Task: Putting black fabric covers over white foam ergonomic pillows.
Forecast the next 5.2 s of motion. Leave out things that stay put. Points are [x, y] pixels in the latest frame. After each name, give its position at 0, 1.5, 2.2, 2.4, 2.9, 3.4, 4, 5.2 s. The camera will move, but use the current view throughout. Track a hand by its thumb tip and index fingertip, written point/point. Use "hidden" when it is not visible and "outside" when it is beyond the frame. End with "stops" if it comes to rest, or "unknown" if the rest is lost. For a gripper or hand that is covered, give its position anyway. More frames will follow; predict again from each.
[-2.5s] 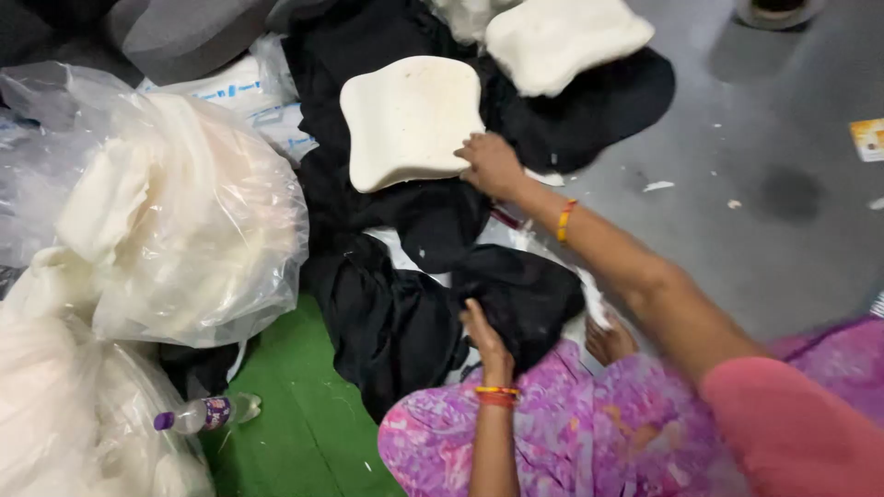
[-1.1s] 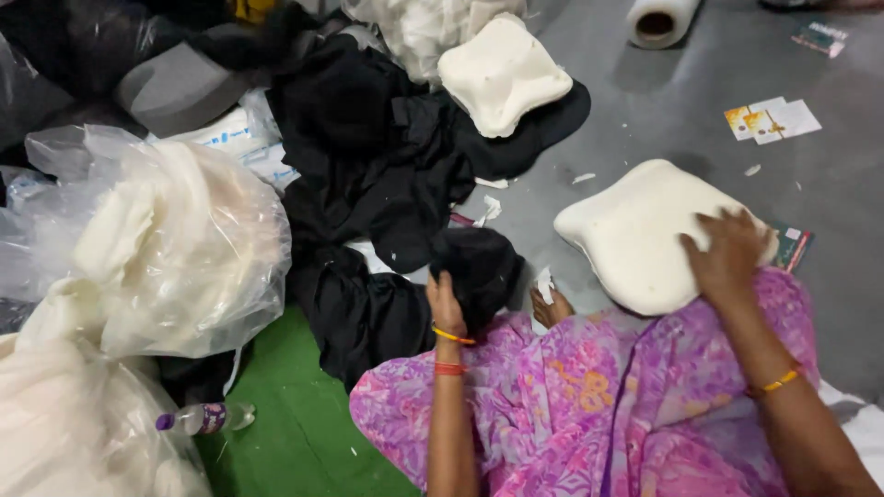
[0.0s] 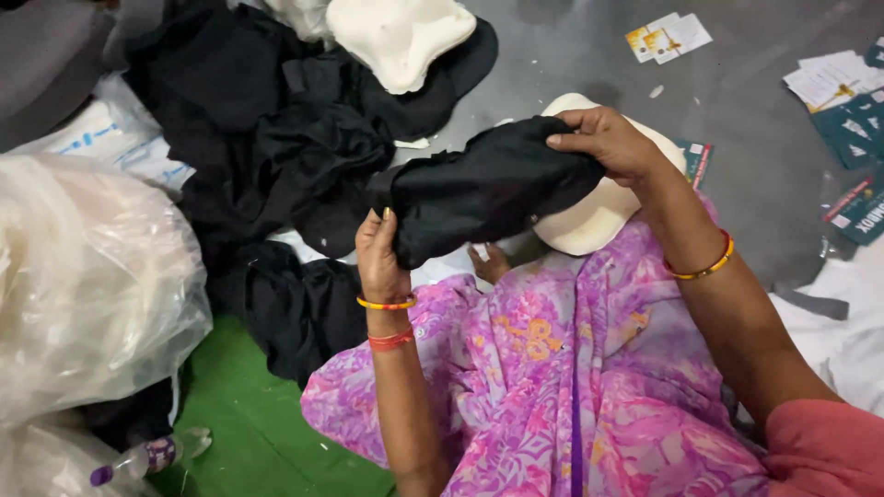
black fabric pillow cover: [486, 186] [539, 244] [518, 239] [516, 240] [491, 245] [508, 255] [498, 252] [506, 199]
left hand: [389, 209]/[397, 190] [510, 222]/[503, 223] [499, 231]/[495, 237] [498, 230]/[492, 243] [434, 227]/[430, 236] [438, 250]/[441, 256] [447, 236]/[441, 241] [506, 263]/[506, 244]
right hand: [552, 144]/[537, 137] [515, 224]/[516, 223] [511, 226]/[508, 221] [508, 242]/[511, 232] [499, 211]/[499, 192] [531, 214]/[525, 205] [495, 219]/[483, 201] [482, 255]/[468, 244]

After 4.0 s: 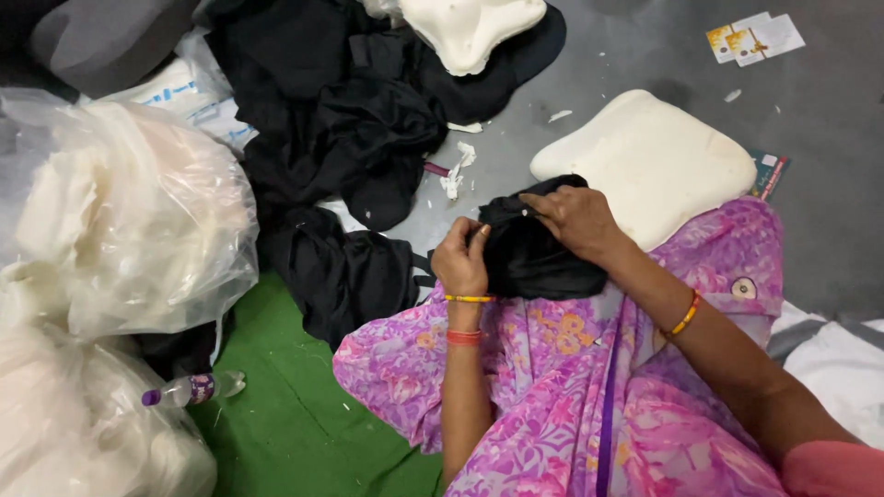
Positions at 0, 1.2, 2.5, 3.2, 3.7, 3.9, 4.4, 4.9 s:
black fabric pillow cover: [536, 248] [551, 197] [525, 243] [531, 234] [534, 237] [533, 239] [533, 242] [526, 249]
left hand: [487, 227]/[479, 232] [546, 260]/[548, 241] [486, 224]/[471, 232] [500, 237]/[503, 224] [531, 262]/[521, 256] [533, 269]/[519, 240] [520, 269]/[508, 255] [499, 263]/[489, 245]
right hand: [536, 216]/[526, 196] [518, 250]/[505, 238] [537, 243]/[514, 232] [539, 254]/[538, 245] [552, 232]/[543, 226] [552, 234]/[553, 234] [549, 243]/[545, 235] [533, 243]/[520, 214]

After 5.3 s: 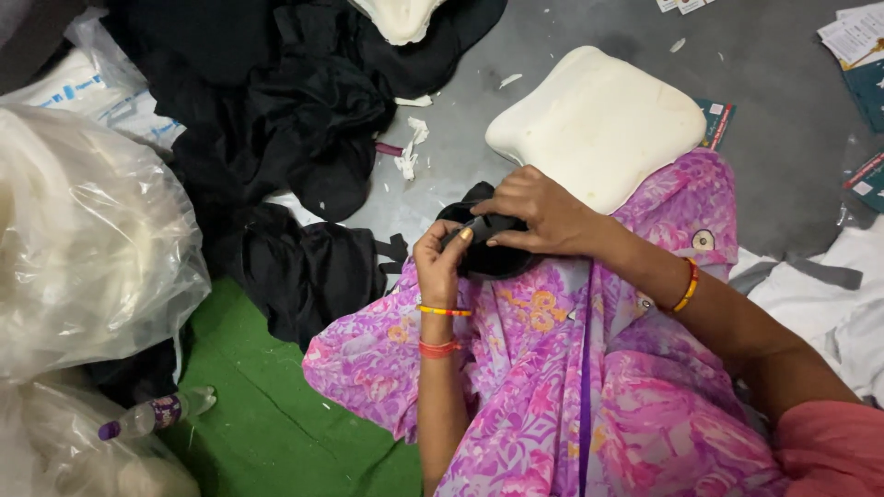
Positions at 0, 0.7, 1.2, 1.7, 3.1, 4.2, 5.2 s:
black fabric pillow cover: [490, 239] [489, 242] [497, 237] [502, 241] [489, 243] [504, 266] [497, 258]
left hand: [467, 231]/[465, 235] [472, 227]/[464, 244] [467, 213]/[460, 238] [465, 213]/[463, 223] [443, 209]/[443, 222] [490, 219]/[469, 236] [478, 210]/[469, 233]
right hand: [494, 245]/[477, 211] [488, 256]/[482, 222] [491, 247]/[490, 221] [495, 253]/[487, 223] [469, 236]/[449, 210] [487, 256]/[484, 226] [481, 249]/[496, 236]

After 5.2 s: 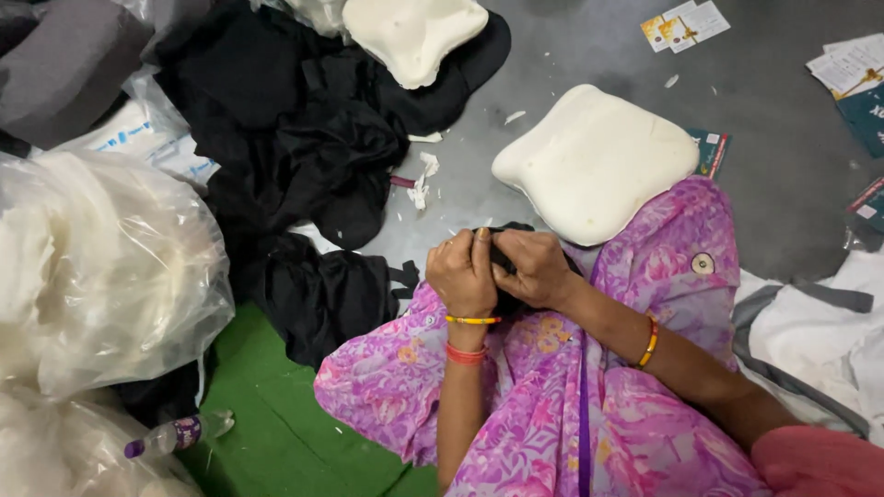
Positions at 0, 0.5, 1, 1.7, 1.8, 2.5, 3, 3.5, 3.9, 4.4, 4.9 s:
black fabric pillow cover: [503, 273] [497, 273] [514, 266] [504, 277] [501, 274] [500, 275] [492, 262] [525, 275] [501, 239] [529, 230] [508, 244]
left hand: [484, 228]/[476, 250] [467, 228]/[464, 250] [482, 242]/[466, 225] [481, 260]/[479, 250] [477, 257]/[470, 252] [476, 242]/[473, 244] [368, 247]/[396, 253] [524, 278]/[504, 237] [494, 237]/[489, 221] [570, 263]/[556, 261] [449, 231]/[436, 237]
right hand: [488, 265]/[502, 253] [484, 275]/[487, 239] [504, 236]/[489, 214] [503, 274]/[480, 236] [504, 278]/[487, 245] [499, 274]/[498, 244] [581, 191]/[569, 184] [561, 251]/[551, 236] [517, 279]/[514, 271] [542, 247]/[531, 252] [548, 210]/[533, 183]

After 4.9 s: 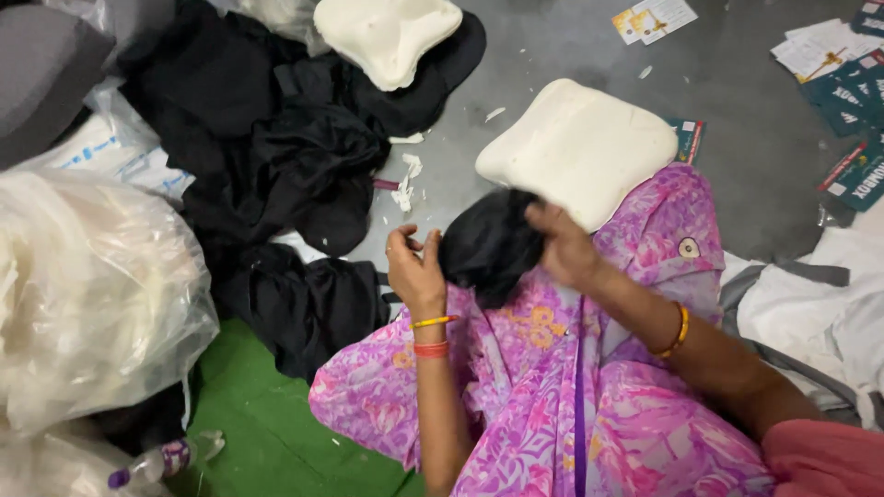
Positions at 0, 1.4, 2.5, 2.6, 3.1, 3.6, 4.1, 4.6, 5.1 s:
black fabric pillow cover: [492, 246] [464, 240] [501, 204] [509, 198] [516, 233] [534, 211] [509, 286] [504, 240] [460, 268]
left hand: [432, 234]/[419, 240] [423, 216]/[419, 212] [488, 255]/[482, 245] [516, 272]/[513, 262] [479, 242]/[455, 223] [515, 269]/[473, 242] [449, 261]/[451, 258] [448, 250]/[460, 250] [403, 263]/[412, 238]
right hand: [531, 210]/[515, 183] [484, 246]/[489, 235] [511, 231]/[497, 223] [506, 235]/[492, 228] [499, 247]/[490, 241] [496, 236]/[487, 232] [498, 271]/[501, 266] [575, 138]/[519, 140] [505, 281]/[505, 266]

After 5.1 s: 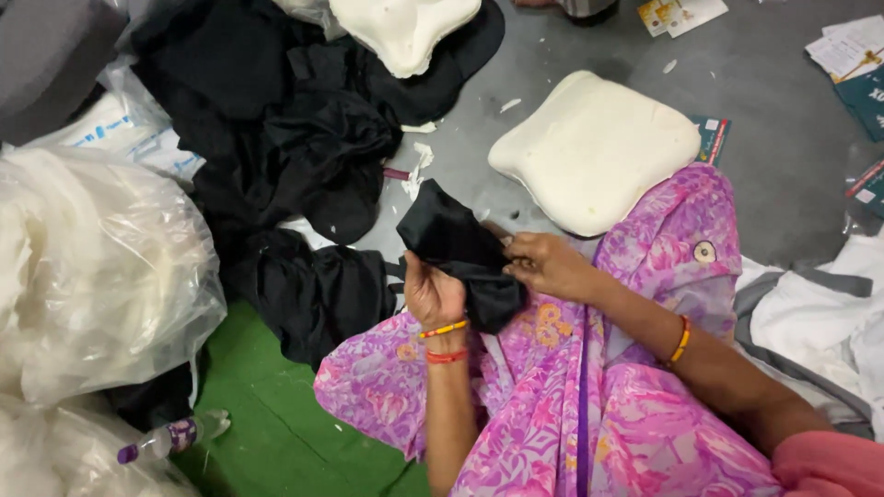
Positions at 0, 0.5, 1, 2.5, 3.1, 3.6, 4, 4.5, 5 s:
black fabric pillow cover: [464, 258] [477, 247] [523, 221] [524, 74] [610, 208] [607, 211] [610, 171] [627, 138] [642, 129]
left hand: [407, 253]/[416, 228] [442, 239]/[432, 207] [470, 198]/[468, 185] [428, 93]/[422, 82] [586, 293]/[571, 282] [572, 190]/[566, 186] [598, 218]/[591, 208] [523, 188]/[512, 193] [543, 189]/[535, 196]
right hand: [509, 271]/[508, 256] [488, 200]/[495, 187] [480, 203]/[466, 155] outside [721, 243]/[709, 226] [572, 225]/[575, 222] [572, 181]/[580, 157] [580, 152]/[586, 124] [621, 236]/[621, 204]

